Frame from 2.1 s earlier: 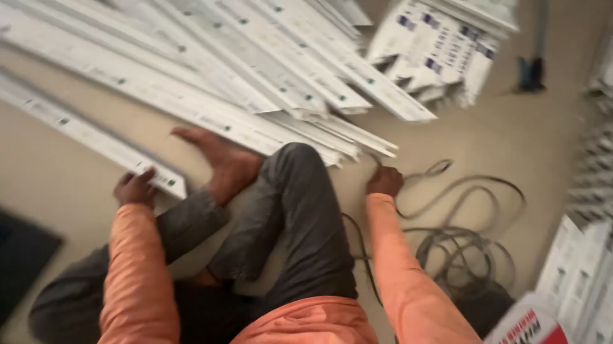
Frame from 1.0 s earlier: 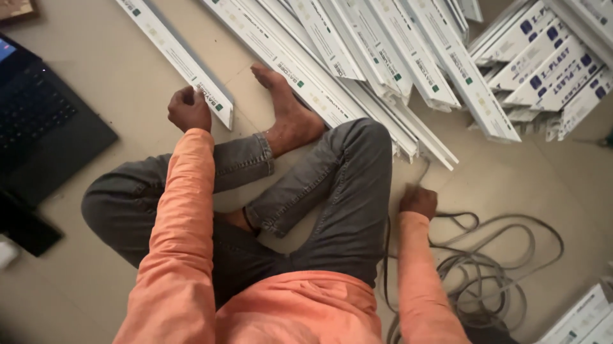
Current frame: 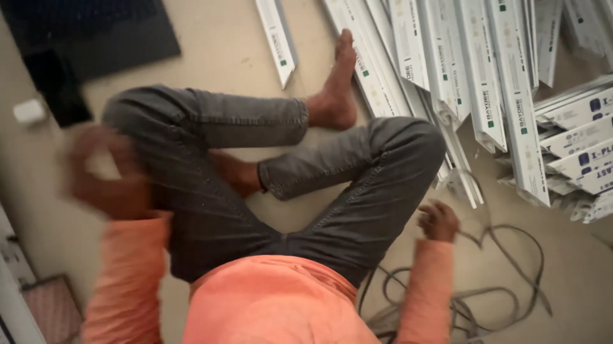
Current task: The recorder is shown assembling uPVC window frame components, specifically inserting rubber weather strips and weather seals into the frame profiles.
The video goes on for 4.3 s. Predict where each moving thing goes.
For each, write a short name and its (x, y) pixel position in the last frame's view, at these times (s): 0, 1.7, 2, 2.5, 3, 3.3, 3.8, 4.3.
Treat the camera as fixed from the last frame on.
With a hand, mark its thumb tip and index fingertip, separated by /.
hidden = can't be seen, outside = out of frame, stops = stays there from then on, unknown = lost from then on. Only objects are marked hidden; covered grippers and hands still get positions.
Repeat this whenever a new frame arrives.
bunch of white uPVC profiles: (383, 76) (383, 76) (383, 76) (383, 76) (383, 76) (383, 76) (376, 51) (391, 47)
right hand: (433, 206)/(436, 201) (387, 302)/(406, 308) (391, 299)/(410, 305) (386, 295)/(403, 301) (417, 175)/(478, 157) (421, 180)/(474, 156) (486, 195)/(484, 202) (492, 208)/(485, 195)

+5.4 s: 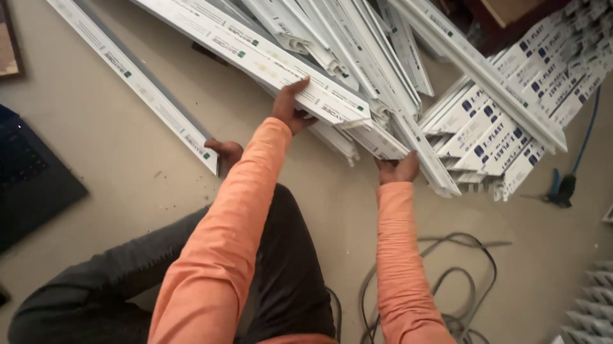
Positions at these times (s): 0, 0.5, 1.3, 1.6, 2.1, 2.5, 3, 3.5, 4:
long white uPVC profile with mitred end: (129, 78) (129, 78) (129, 78) (129, 78) (129, 78) (129, 78) (129, 78) (118, 72) (201, 134)
long grey weather strip: (450, 291) (450, 291) (450, 291) (450, 291) (450, 291) (450, 291) (450, 291) (452, 273) (503, 328)
yellow utility knife: (203, 49) (203, 49) (184, 22) (184, 62) (276, 156) (337, 220) (362, 213) (361, 204) (361, 204)
bunch of white uPVC profiles: (268, 62) (251, 49) (254, 31) (252, 32) (215, 35) (201, 45) (270, 47) stops
left hand: (305, 78)/(309, 81) (299, 68)/(290, 85) (301, 54)/(266, 59) (300, 55)/(267, 64) (279, 72)/(220, 50) (252, 90)/(205, 77) (233, 102)/(203, 84) (186, 120)/(151, 121) (217, 141)/(192, 121)
right hand: (419, 146)/(407, 136) (385, 116)/(374, 116) (202, 73)/(215, 43) (204, 87)/(200, 72) (273, 156)/(270, 147) (341, 225)/(342, 217) (363, 225)/(363, 217) (375, 255)/(394, 250) (397, 263)/(398, 261)

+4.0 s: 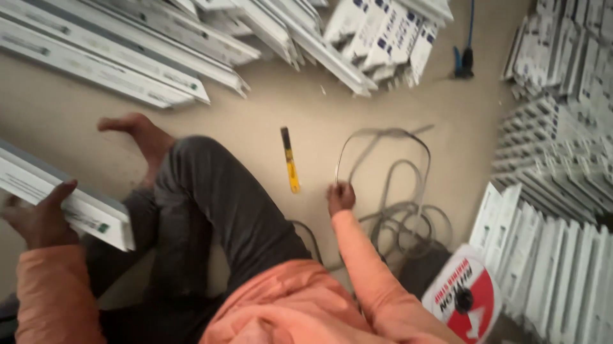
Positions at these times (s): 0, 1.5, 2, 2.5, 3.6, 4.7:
long white uPVC profile with mitred end: (48, 188) outside outside outside outside outside
long grey weather strip: (397, 205) outside hidden hidden hidden hidden
left hand: (69, 186)/(21, 181) (89, 232)/(92, 214) (71, 244)/(76, 223) (2, 251)/(28, 220) outside/(24, 207) outside/(18, 210)
right hand: (333, 188)/(333, 185) (208, 210)/(207, 208) (165, 253)/(149, 244) (172, 265)/(165, 257) (128, 299)/(108, 295) (126, 299)/(94, 306)

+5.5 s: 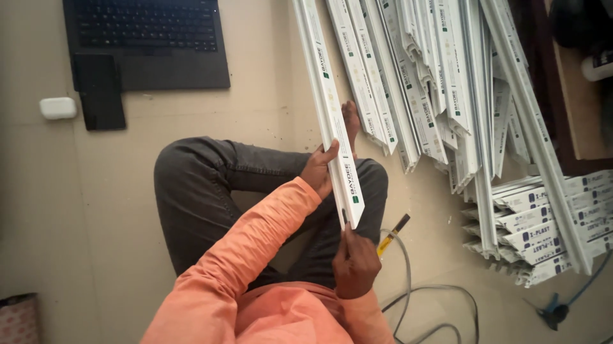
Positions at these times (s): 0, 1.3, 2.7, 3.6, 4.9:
long white uPVC profile with mitred end: (328, 100) (324, 104) (339, 92) (336, 85) (334, 88)
long grey weather strip: (412, 291) (417, 293) (361, 270) (348, 263) (344, 262)
left hand: (335, 140)/(345, 138) (332, 144)/(340, 141) (346, 157)/(342, 153) (346, 180)/(346, 172) (337, 185)/(338, 177)
right hand: (345, 234)/(348, 225) (347, 235)/(351, 230) (364, 210)/(358, 203) (361, 196)/(349, 196) (354, 195)/(340, 194)

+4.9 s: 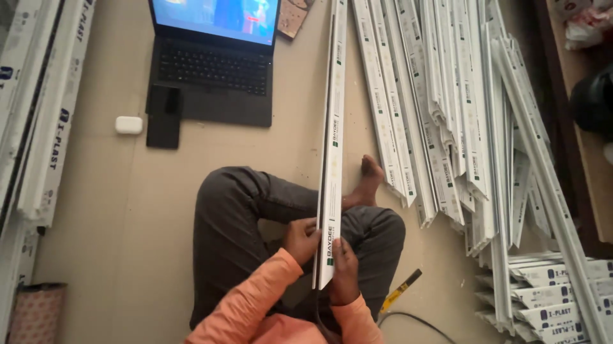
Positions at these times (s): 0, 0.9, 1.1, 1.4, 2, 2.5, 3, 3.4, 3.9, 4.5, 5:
long white uPVC profile with mitred end: (333, 139) (335, 133) (335, 133) (329, 135) (329, 139) (327, 148) (333, 151) (338, 155) (331, 164) stops
long grey weather strip: (318, 306) (304, 290) (305, 291) (305, 293) (320, 307) (324, 318) (326, 320) (324, 321) (349, 310) (345, 300) (332, 307)
yellow utility knife: (400, 290) (400, 290) (400, 290) (400, 290) (400, 290) (400, 290) (400, 290) (400, 290) (400, 290) (456, 250) (499, 224)
left hand: (324, 227)/(326, 220) (328, 154)/(324, 153) (325, 157)/(321, 159) (321, 162)/(320, 152) (319, 220)/(313, 193) (319, 220)/(315, 194) (328, 220)/(325, 198) (335, 230)/(328, 204) (326, 247)/(318, 219) (323, 260)/(320, 242) (319, 261)/(320, 260)
right hand: (336, 239)/(324, 237) (331, 237)/(314, 238) (333, 235)/(314, 239) (330, 234)/(309, 241) (321, 227)/(309, 225) (413, 248)/(411, 247) (406, 272)/(409, 269) (400, 269)/(402, 267) (414, 271)/(416, 270) (401, 270)/(403, 273) (416, 264)/(416, 262)

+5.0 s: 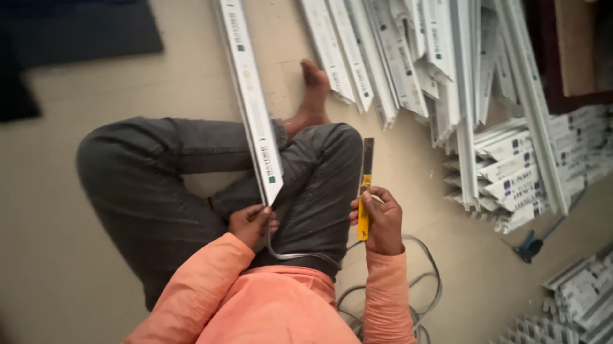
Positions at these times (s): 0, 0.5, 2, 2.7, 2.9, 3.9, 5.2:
long white uPVC profile with mitred end: (249, 96) (244, 102) (241, 83) (247, 84) (249, 81) (242, 91) (238, 102)
long grey weather strip: (287, 256) (269, 259) (257, 228) (338, 278) (338, 278) (338, 278) (356, 289)
yellow utility knife: (365, 189) (249, 218) (306, 203) (326, 188) stops
left hand: (267, 210)/(271, 207) (260, 214)/(264, 212) (252, 225)/(243, 220) (263, 180)/(259, 172) (263, 171)/(260, 174) (258, 164)/(242, 147) (236, 159)/(230, 145)
right hand: (367, 194)/(368, 191) (281, 222)/(278, 213) (309, 210)/(309, 207) (264, 192)/(272, 176) (258, 193)/(267, 174) (267, 193)/(260, 180) (261, 225)/(261, 221)

